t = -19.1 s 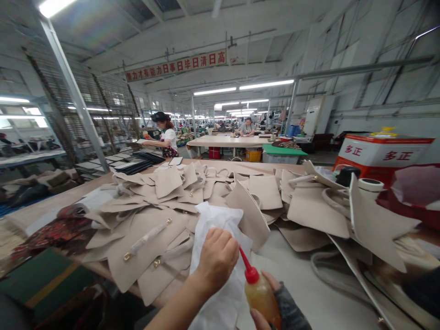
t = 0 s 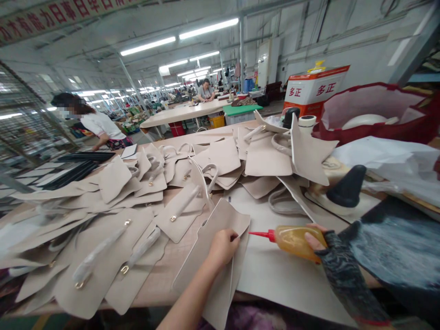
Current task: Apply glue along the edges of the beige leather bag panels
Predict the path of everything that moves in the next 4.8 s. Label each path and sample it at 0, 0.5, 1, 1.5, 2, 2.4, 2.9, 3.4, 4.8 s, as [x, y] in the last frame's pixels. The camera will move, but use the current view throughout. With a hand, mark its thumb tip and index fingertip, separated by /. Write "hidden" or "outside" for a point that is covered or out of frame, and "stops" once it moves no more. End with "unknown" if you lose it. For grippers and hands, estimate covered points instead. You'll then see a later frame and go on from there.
glue bottle with red nozzle: hidden [285, 231] [285, 231] [285, 230] [284, 248] [282, 270] [279, 292] [305, 259] [286, 235]
beige leather bag panel: [213, 258] [213, 258] [213, 258] [212, 258] [213, 257] [214, 256] [215, 256] [216, 256] [242, 269]
left hand: [238, 239]/[241, 241] [238, 239]/[243, 240] [240, 238]/[244, 239] [240, 239]/[244, 240] [241, 238]/[244, 240] [241, 239]/[245, 240] [241, 239]/[244, 239] [241, 248]/[248, 247] [236, 258]/[244, 243]

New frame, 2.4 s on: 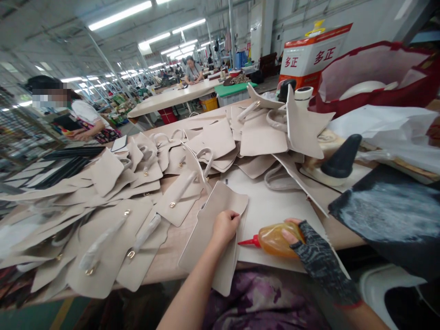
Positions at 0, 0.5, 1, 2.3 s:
glue bottle with red nozzle: [277, 240] [274, 259] [298, 229] [281, 210]
beige leather bag panel: [214, 235] [215, 235] [215, 235] [240, 244]
left hand: [239, 218]/[242, 218] [238, 217]/[241, 217] [239, 225]/[245, 224] [234, 234]/[241, 221]
right hand: [286, 230]/[286, 224] [284, 248]/[282, 241] [307, 224]/[298, 227] [288, 210]/[277, 206]

